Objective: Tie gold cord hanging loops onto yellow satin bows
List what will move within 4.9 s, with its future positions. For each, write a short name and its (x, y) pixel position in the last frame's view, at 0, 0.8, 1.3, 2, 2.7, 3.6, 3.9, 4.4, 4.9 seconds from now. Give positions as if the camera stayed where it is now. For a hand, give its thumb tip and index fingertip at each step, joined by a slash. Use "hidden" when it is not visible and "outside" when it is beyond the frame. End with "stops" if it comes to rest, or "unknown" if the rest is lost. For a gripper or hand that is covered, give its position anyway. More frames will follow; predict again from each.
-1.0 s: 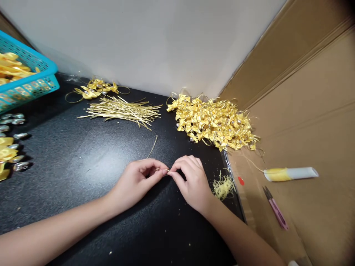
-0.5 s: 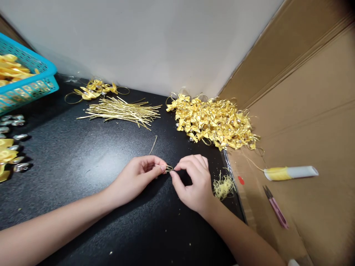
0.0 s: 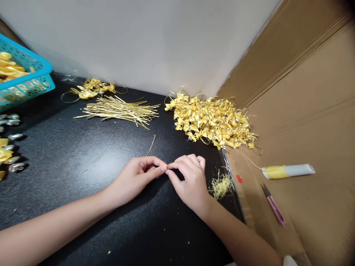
left hand: (169, 168)/(168, 173) (169, 172)/(166, 179) (169, 171)/(167, 179) (168, 172)/(165, 179) (166, 171)/(163, 178) (166, 169)/(160, 177) (166, 169)/(160, 176) (173, 177)/(179, 163) (173, 170)/(159, 182)
right hand: (167, 168)/(169, 171) (179, 168)/(181, 172) (183, 168)/(184, 173) (166, 171)/(167, 175) (173, 168)/(174, 175) (178, 167)/(181, 174) (181, 165)/(183, 172) (171, 176)/(173, 181) (175, 170)/(174, 176)

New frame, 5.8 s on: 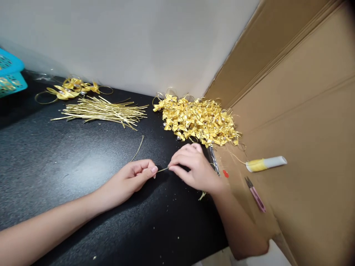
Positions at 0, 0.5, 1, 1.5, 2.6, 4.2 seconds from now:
thin gold cord: (136, 153) (127, 171) (144, 181) (160, 175) (158, 175) (142, 182)
pink thread snips: (255, 194) (257, 194) (258, 193) (224, 209) (250, 194) hidden
left hand: (160, 168)/(150, 181) (172, 176)/(162, 188) (207, 182)/(190, 191) (220, 186)/(202, 194) (220, 182)/(204, 193) outside
right hand: (170, 166)/(171, 169) (246, 191)/(251, 187) (259, 193)/(254, 196) (225, 205)/(207, 209) (244, 196)/(238, 195) (161, 87)/(161, 97)

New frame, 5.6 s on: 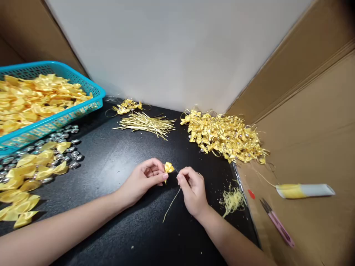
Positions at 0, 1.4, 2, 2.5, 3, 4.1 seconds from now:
thin gold cord: (175, 197) (198, 173) (199, 173) (199, 174) (199, 173) (174, 198)
yellow satin bow: (168, 170) (165, 177) (165, 177) (165, 177) (166, 180) (170, 181)
left hand: (170, 176)/(163, 173) (163, 182)/(168, 173) (164, 181)/(169, 171) (164, 183)/(169, 174) (166, 186)/(169, 177) (171, 188)/(177, 175)
right hand: (179, 176)/(178, 184) (174, 182)/(171, 190) (173, 181)/(171, 190) (173, 183)/(170, 191) (170, 184)/(168, 193) (177, 177)/(174, 184)

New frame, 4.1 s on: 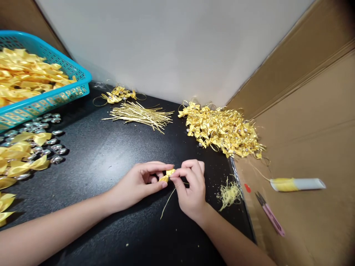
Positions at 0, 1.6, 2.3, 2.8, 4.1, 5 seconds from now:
thin gold cord: (171, 194) (194, 176) (180, 174) (178, 168) stops
yellow satin bow: (168, 176) (152, 159) stops
left hand: (168, 183)/(175, 170) (144, 155)/(150, 145) (77, 162)/(76, 163) (169, 180)/(172, 173) (170, 183)/(173, 185) (177, 174)/(181, 161)
right hand: (175, 173)/(172, 179) (282, 171)/(285, 170) (190, 175)/(190, 176) (169, 185)/(165, 188) (164, 190)/(165, 188) (183, 178)/(180, 178)

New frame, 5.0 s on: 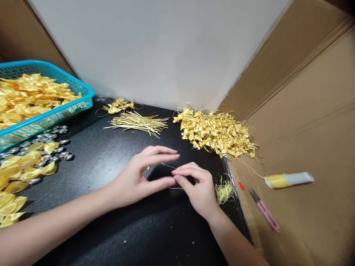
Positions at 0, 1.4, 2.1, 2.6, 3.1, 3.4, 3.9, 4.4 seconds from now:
yellow satin bow: (148, 168) (159, 157) (160, 162) stops
left hand: (169, 172)/(173, 161) (158, 158)/(159, 159) (159, 164)/(156, 165) (158, 166)/(155, 167) (157, 166)/(154, 166) (157, 166)/(154, 166) (156, 167)/(155, 168) (155, 167)/(155, 170)
right hand: (175, 176)/(172, 176) (162, 161)/(169, 175) (163, 166)/(170, 178) (163, 166)/(170, 178) (162, 167)/(170, 179) (163, 167)/(169, 179) (162, 168)/(165, 180) (161, 167)/(164, 180)

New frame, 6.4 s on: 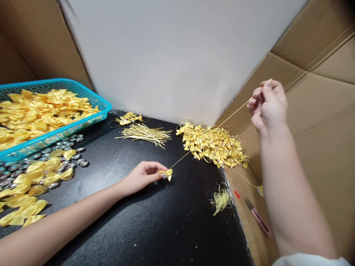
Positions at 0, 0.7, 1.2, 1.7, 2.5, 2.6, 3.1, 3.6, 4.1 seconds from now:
thin gold cord: (214, 130) (188, 153) (168, 158) (163, 162) (153, 170) (153, 170) (153, 170) (153, 170) (156, 169)
yellow satin bow: (167, 174) (155, 181) (141, 187) (144, 194) (149, 205) (148, 207) (150, 207) (155, 207) (158, 208)
small silver bell: (164, 177) (157, 177) (142, 184) (145, 194) (149, 210) (149, 212) (151, 213) (151, 214) hidden
left hand: (168, 176)/(169, 175) (157, 177)/(159, 176) (140, 183)/(142, 186) (150, 202)/(152, 205) (145, 208)/(148, 208) (145, 207)/(148, 211) (142, 214)/(150, 217) (144, 218)/(156, 213) (151, 218)/(159, 214)
right hand: (263, 84)/(258, 89) (230, 111)/(235, 108) (195, 113)/(195, 112) unknown

